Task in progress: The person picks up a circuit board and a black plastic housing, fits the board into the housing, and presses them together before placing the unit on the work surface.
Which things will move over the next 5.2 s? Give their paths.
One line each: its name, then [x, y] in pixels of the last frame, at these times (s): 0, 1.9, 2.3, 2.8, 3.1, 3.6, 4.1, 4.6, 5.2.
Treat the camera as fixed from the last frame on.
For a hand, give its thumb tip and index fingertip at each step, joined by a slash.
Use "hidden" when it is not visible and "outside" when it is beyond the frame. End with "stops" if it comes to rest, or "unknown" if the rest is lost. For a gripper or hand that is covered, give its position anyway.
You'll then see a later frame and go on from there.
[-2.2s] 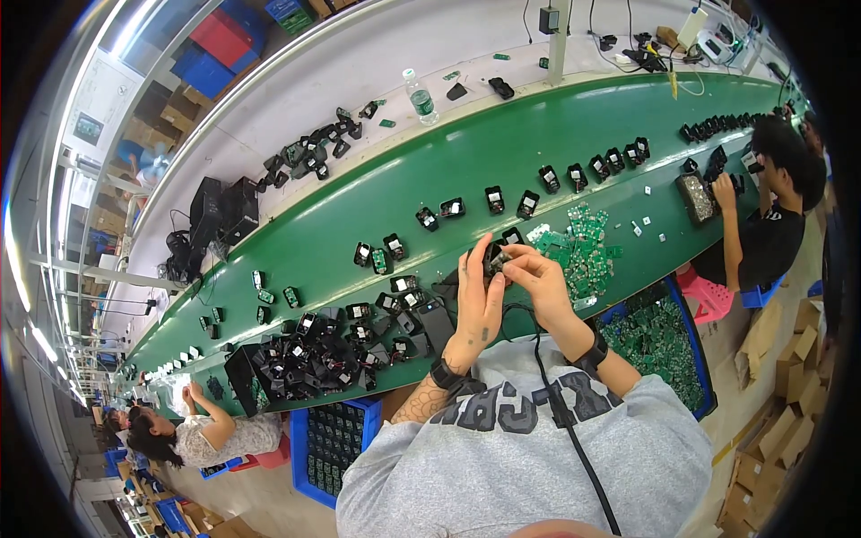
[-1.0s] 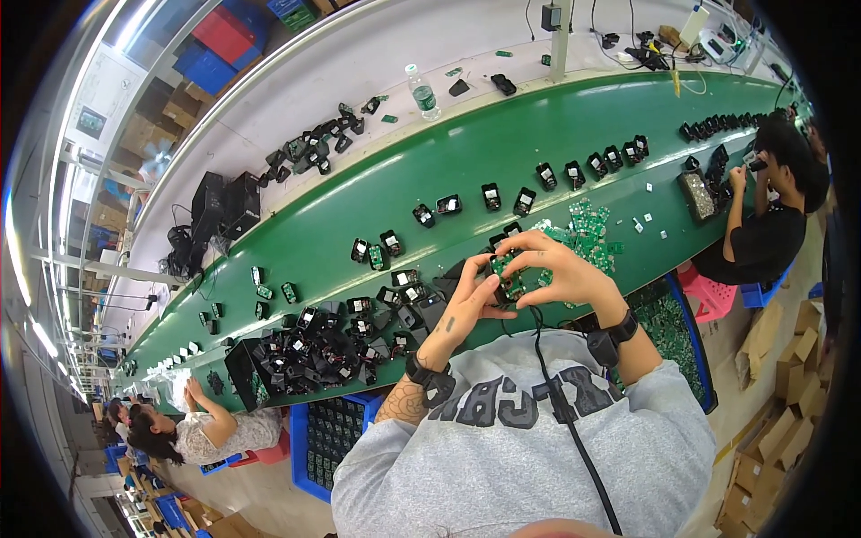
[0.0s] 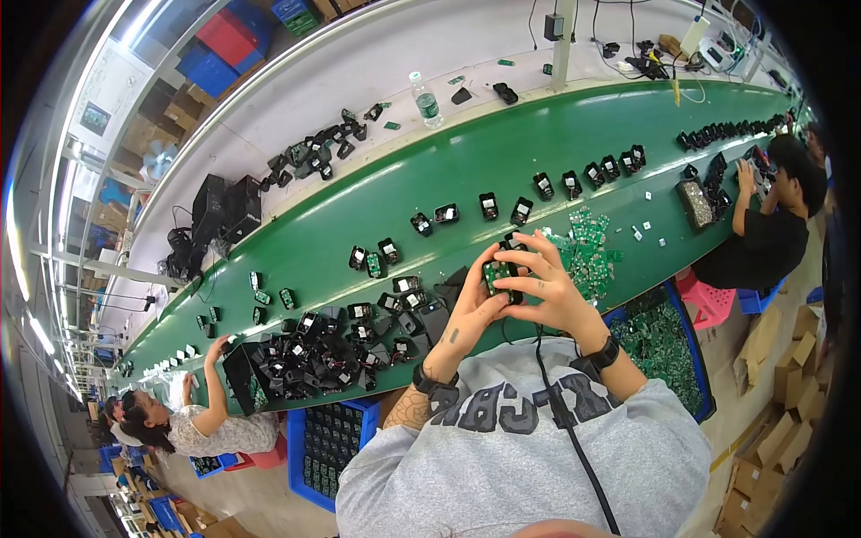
black plastic housing: [498, 278] hidden hidden [326, 286] stops
green circuit board: [499, 277] hidden hidden [326, 286] stops
black plastic housing: [358, 257] [358, 257] [347, 259] [416, 255] [530, 276] [541, 298] [465, 305] [479, 301] [498, 281]
handful of green circuit boards: hidden hidden hidden hidden hidden hidden hidden [625, 360] [611, 261]
left hand: [502, 294]/[494, 245] [344, 280]/[335, 269] [345, 266]/[341, 255] [407, 266]/[401, 251] [515, 279]/[513, 273] [518, 295]/[526, 284] [413, 309]/[421, 298] [429, 304]/[439, 294] [467, 304]/[454, 275]
right hand: [510, 306]/[504, 285] [560, 248]/[564, 243] [564, 246]/[570, 239] [539, 250]/[547, 232] [532, 271]/[515, 264] [574, 284]/[565, 264] [618, 386]/[610, 392] [618, 362]/[618, 373] [614, 275]/[617, 279]

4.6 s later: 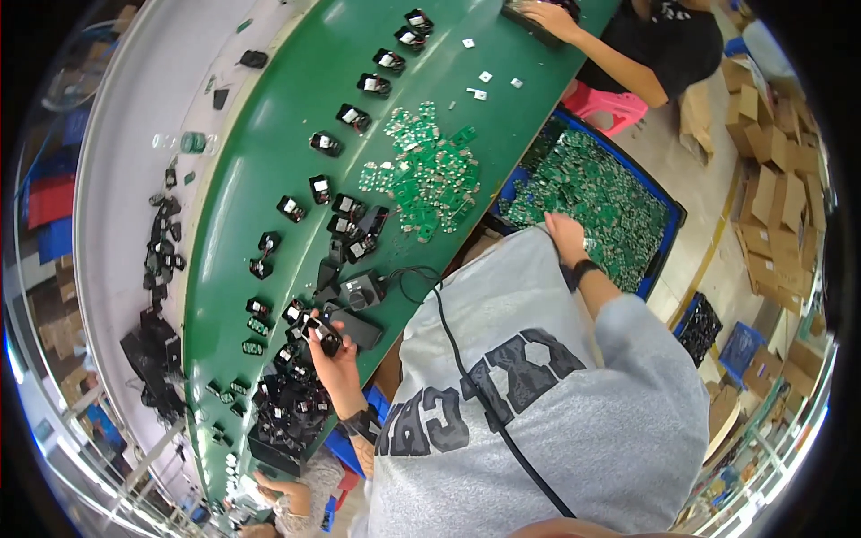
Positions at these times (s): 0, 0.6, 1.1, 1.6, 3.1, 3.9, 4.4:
black plastic housing: [324, 335] [322, 322] [312, 324] [318, 311] [339, 288] [321, 280] [317, 276]
green circuit board: hidden hidden hidden [351, 256] [342, 284] [318, 287] [319, 275]
handful of green circuit boards: [553, 217] [466, 137] hidden hidden hidden hidden hidden
left hand: [309, 336]/[313, 315] [323, 335]/[300, 307] [316, 336]/[292, 309] [349, 315]/[301, 298] [371, 294]/[324, 270] [346, 287]/[300, 268] [342, 280]/[296, 265]
right hand: [547, 224]/[555, 232] [479, 150]/[486, 151] [383, 180]/[372, 168] [350, 244]/[337, 243] [353, 287]/[344, 278] [346, 292]/[330, 285] [339, 274]/[328, 267]

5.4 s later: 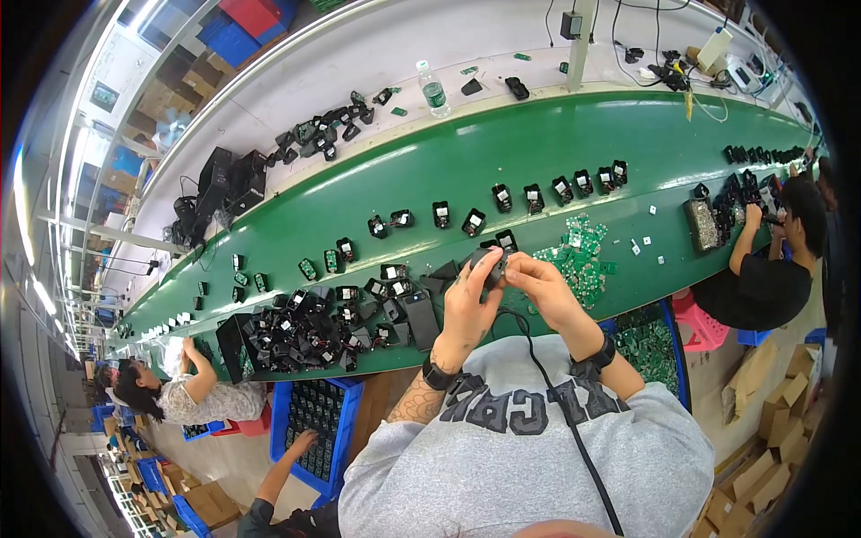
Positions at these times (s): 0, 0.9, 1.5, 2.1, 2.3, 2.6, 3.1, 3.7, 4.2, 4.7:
black plastic housing: [490, 266] [549, 284] [587, 280] [627, 277] [555, 257] [523, 270] [499, 269] [404, 228] [399, 234] [399, 234]
green circuit board: [502, 269] [587, 296] [658, 316] [638, 282] [560, 259] [524, 270] [499, 268] [404, 227] [399, 234] [399, 234]
black plastic housing: [346, 249] [346, 249] [346, 249] [346, 249] [346, 249] [346, 249] [346, 249] [346, 249] [333, 250] [374, 241]
left hand: [497, 284]/[494, 252] [489, 284]/[483, 248] [501, 264]/[505, 229] [529, 280]/[519, 226] [526, 279]/[515, 230] [520, 287]/[507, 236] [508, 286]/[503, 248] [416, 244]/[404, 223] [338, 258]/[324, 251] [375, 256]/[372, 258]
right hand: [509, 273]/[504, 284] [501, 302]/[499, 279] [524, 288]/[534, 255] [530, 293]/[534, 272] [533, 289]/[531, 262] [522, 276]/[516, 244] [508, 272]/[502, 248] [553, 278]/[552, 274] [580, 283]/[579, 280] [495, 273]/[492, 253]

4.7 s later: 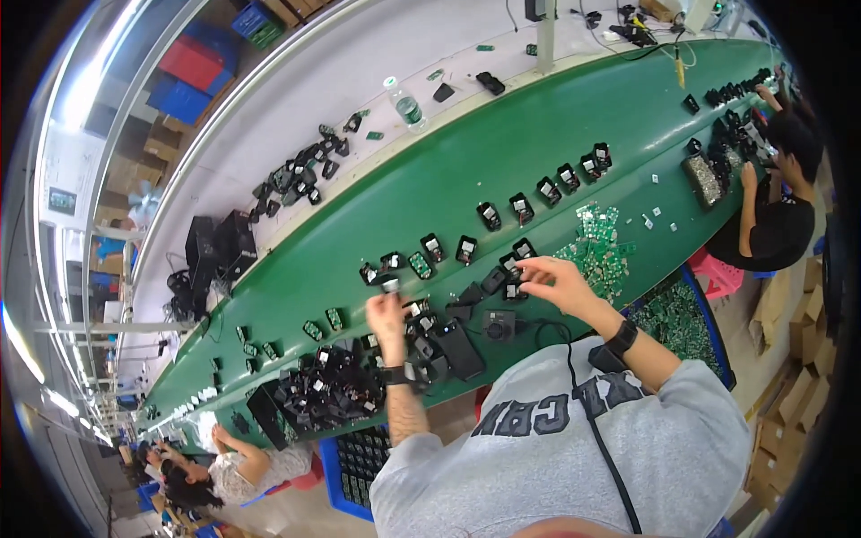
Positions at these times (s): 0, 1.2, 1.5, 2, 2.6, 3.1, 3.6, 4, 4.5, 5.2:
black plastic housing: [390, 286] [482, 316] [480, 321] [493, 316] [512, 308] [508, 302] [515, 297] [518, 292] [527, 293] [541, 302]
green circuit board: hidden hidden hidden [553, 242] [539, 298] [536, 303] [532, 295] [527, 284] [537, 287] hidden
left hand: [391, 295]/[388, 298] [492, 325]/[467, 300] [492, 330]/[467, 307] [498, 333]/[476, 300] [531, 326]/[502, 284] [529, 315]/[496, 278] [542, 312]/[507, 280] [541, 302]/[507, 271] [535, 306]/[523, 277] [540, 317]/[548, 286]
right hand: [526, 291]/[518, 270] [548, 253]/[563, 240] [559, 235]/[571, 236] [550, 258]/[546, 232] [561, 304]/[530, 284] [554, 311]/[527, 289] [545, 304]/[536, 297] [547, 290]/[542, 276] [543, 306]/[543, 299] [551, 311]/[551, 305]

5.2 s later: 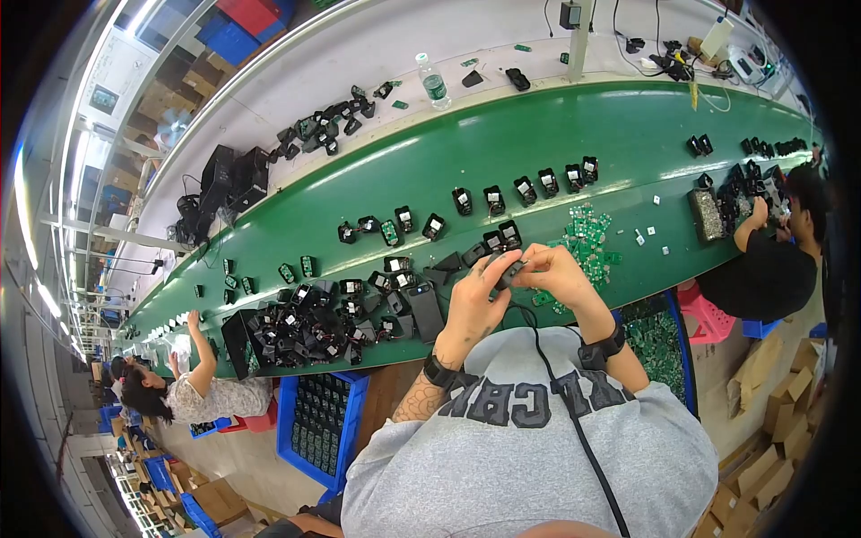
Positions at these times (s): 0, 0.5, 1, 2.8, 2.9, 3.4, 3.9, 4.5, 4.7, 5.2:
black plastic housing: [507, 272] [510, 272] [510, 273] [481, 282] [478, 281] [471, 284] [483, 275] [486, 279] [490, 276] [491, 283]
left hand: [502, 284]/[514, 253] [507, 285]/[516, 251] [508, 288]/[516, 251] [506, 291]/[494, 254] [499, 291]/[485, 253] [492, 285]/[485, 254] [493, 276]/[490, 237] [507, 287]/[493, 241] [509, 282]/[497, 238] [507, 285]/[503, 257]
right hand: [516, 284]/[518, 279] [521, 285]/[521, 278] [522, 286]/[522, 281] [514, 285]/[515, 259] [510, 298]/[504, 268] [513, 290]/[502, 257] [512, 289]/[502, 261] [512, 301]/[495, 276] [507, 278]/[499, 241] [492, 279]/[484, 259]

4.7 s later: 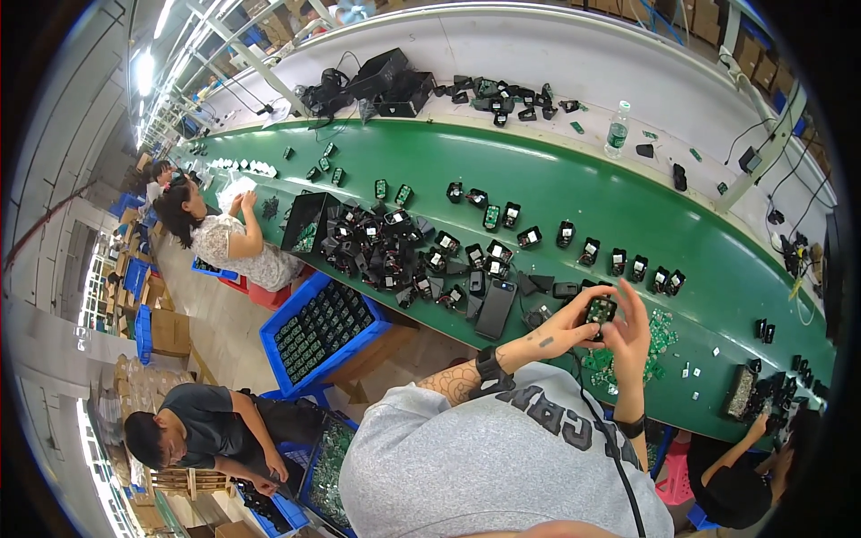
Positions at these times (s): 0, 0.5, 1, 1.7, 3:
black plastic housing: [600, 315] [593, 321] [506, 250] hidden [438, 193]
green circuit board: [601, 312] [594, 319] [507, 248] hidden [439, 192]
black plastic housing: [455, 191] [455, 191] [455, 191] [455, 191] [480, 220]
left hand: [600, 330]/[612, 290] [592, 331]/[606, 308] [507, 252]/[507, 235] [444, 199]/[429, 189] [475, 238]/[476, 227]
right hand: [602, 326]/[615, 293] [585, 318]/[589, 298] [634, 335]/[630, 328] [628, 355]/[628, 353] [614, 345]/[621, 331]

